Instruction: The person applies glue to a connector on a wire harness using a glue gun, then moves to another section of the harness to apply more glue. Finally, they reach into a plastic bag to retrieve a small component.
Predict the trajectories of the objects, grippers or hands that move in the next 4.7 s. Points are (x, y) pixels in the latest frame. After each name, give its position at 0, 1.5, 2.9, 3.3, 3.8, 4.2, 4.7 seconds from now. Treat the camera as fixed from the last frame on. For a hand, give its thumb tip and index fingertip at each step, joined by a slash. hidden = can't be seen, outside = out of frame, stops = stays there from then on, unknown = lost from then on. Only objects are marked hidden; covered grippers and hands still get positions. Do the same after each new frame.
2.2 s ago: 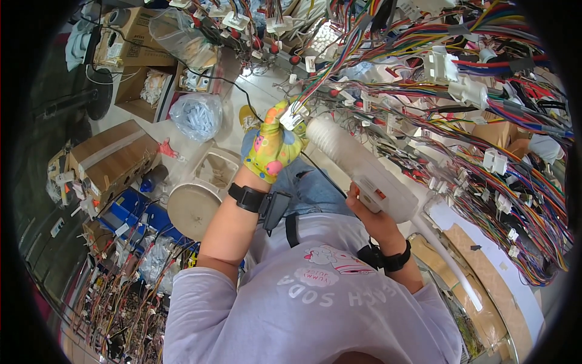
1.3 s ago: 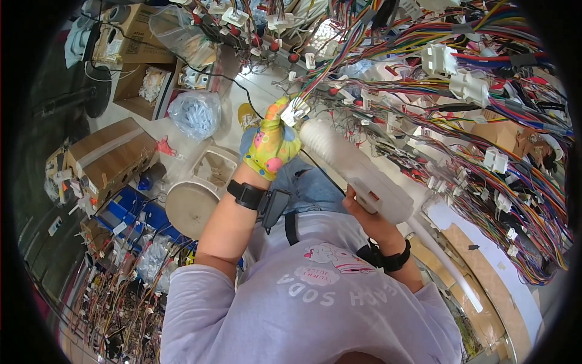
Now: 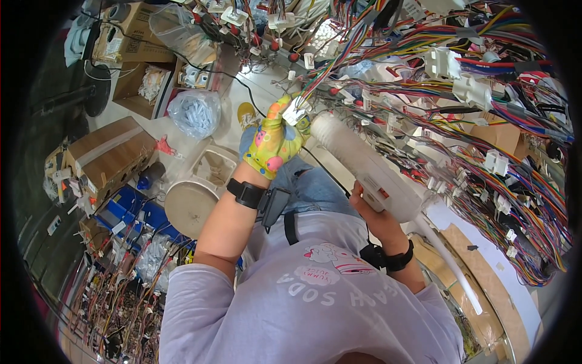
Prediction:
white hot glue gun: (369, 170) (393, 174) (388, 178) (377, 177) (369, 176) stops
wire harness with white connector and red-green wires: (295, 112) (307, 50) (311, 45) stops
left hand: (277, 97)/(299, 94) (297, 78)/(298, 59) (308, 106)/(315, 91) (308, 117)/(314, 99) (308, 121)/(314, 105) (308, 121)/(314, 102) (307, 118)/(312, 99)
right hand: (351, 200)/(355, 192) (367, 208)/(372, 176) (368, 211)/(378, 177) (359, 211)/(367, 182) (353, 207)/(357, 180) (352, 202)/(356, 177) (352, 199)/(353, 185)

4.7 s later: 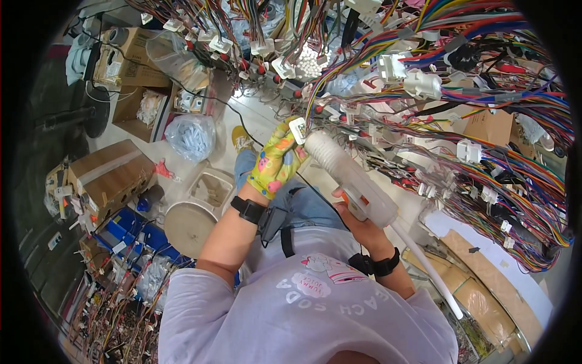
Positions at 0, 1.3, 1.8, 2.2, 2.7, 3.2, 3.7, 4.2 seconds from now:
left hand: (292, 135)/(296, 117) (289, 132)/(293, 115) (288, 136)/(293, 115) (290, 132)/(293, 115) (291, 131)/(293, 115) (285, 131)/(294, 118) (276, 123)/(295, 120) (276, 123)/(295, 120)
right hand: (339, 209)/(339, 195) (339, 208)/(341, 206) (340, 208)/(342, 207) (340, 207)/(345, 210) (339, 209)/(342, 209) (343, 207)/(346, 207) (341, 213)/(341, 191) (341, 211)/(340, 193)

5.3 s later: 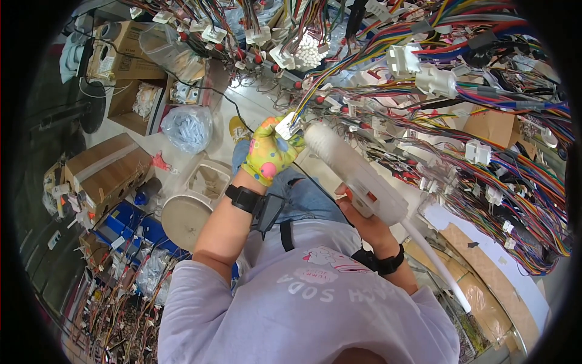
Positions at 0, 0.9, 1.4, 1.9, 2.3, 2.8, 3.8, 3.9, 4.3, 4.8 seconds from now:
white hot glue gun: (359, 177) (357, 180) (350, 186) (357, 180) (354, 174) (351, 161) (362, 177) (363, 179) (353, 177) (352, 186)
wire harness with white connector and yellow-purple wires: (288, 126) (288, 127) (289, 127) (289, 126) (290, 125) (282, 110) (268, 99) (269, 100) (271, 104) (283, 109)
left hand: (269, 117)/(293, 113) (270, 118)/(294, 113) (271, 117)/(292, 113) (270, 118)/(293, 113) (286, 131)/(297, 121) (273, 119)/(277, 104) (257, 109)/(262, 98) (258, 109)/(263, 98) (260, 114)/(267, 101) (273, 108)/(282, 104)
right hand: (342, 206)/(343, 188) (342, 209)/(341, 190) (339, 213)/(337, 199) (342, 210)/(342, 190) (342, 213)/(341, 196) (345, 208)/(343, 180) (353, 214)/(358, 196) (355, 215)/(360, 197) (348, 216)/(356, 193) (350, 218)/(355, 199)

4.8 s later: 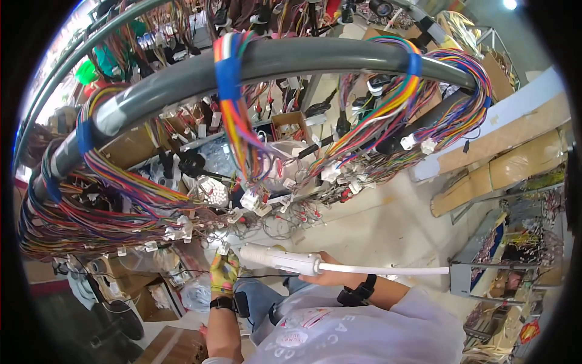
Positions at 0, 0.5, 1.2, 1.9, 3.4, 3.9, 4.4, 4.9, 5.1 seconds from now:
white hot glue gun: (283, 260) (263, 253) (269, 253) (284, 260) stops
right hand: (300, 278)/(295, 264) (291, 271)/(283, 252) (297, 272)/(288, 254) (300, 279)/(292, 265) (299, 277)/(284, 268) stops

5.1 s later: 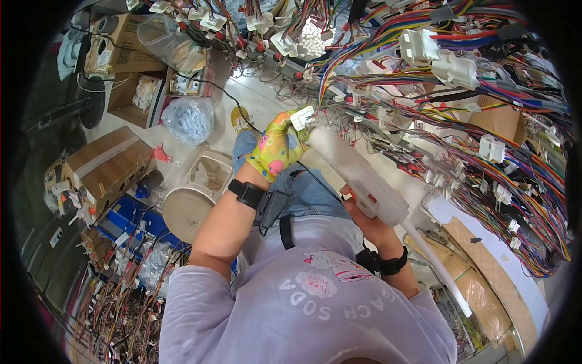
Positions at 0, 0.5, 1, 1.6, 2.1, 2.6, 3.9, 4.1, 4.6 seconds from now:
white hot glue gun: (362, 177) (365, 177) (369, 175) (371, 174) (370, 173) (376, 173) (414, 151) (415, 155) (397, 175)
left hand: (288, 111)/(307, 107) (287, 111)/(307, 106) (281, 110)/(305, 109) (282, 111)/(304, 108) (278, 112)/(302, 109) (290, 105)/(307, 106) outside (403, 295)/(417, 276) (378, 255)/(393, 241)
right hand: (347, 208)/(348, 188) (350, 207)/(350, 186) (352, 206)/(354, 183) (354, 205)/(356, 181) (353, 207)/(355, 182) (358, 206)/(363, 179) (392, 188)/(402, 166) (393, 191)/(403, 168) (375, 212)/(385, 189)

